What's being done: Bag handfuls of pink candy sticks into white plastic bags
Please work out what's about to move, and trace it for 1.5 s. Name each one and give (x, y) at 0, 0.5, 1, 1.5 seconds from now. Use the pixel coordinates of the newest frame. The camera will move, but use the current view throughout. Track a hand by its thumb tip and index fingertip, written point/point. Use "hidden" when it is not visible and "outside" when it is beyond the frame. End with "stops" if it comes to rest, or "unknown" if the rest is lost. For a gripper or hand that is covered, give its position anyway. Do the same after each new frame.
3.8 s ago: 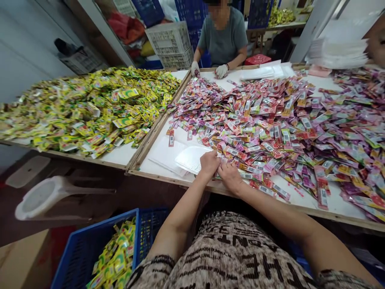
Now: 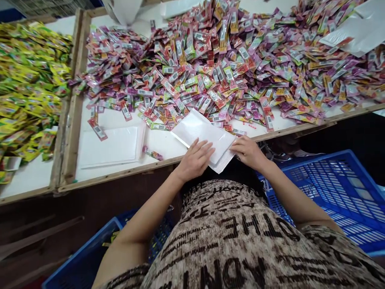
white plastic bag: (203, 139) (207, 135) (212, 138) (208, 144)
right hand: (232, 151)/(226, 152) (217, 165)/(215, 167) (220, 172)/(221, 175) (260, 155)/(262, 154)

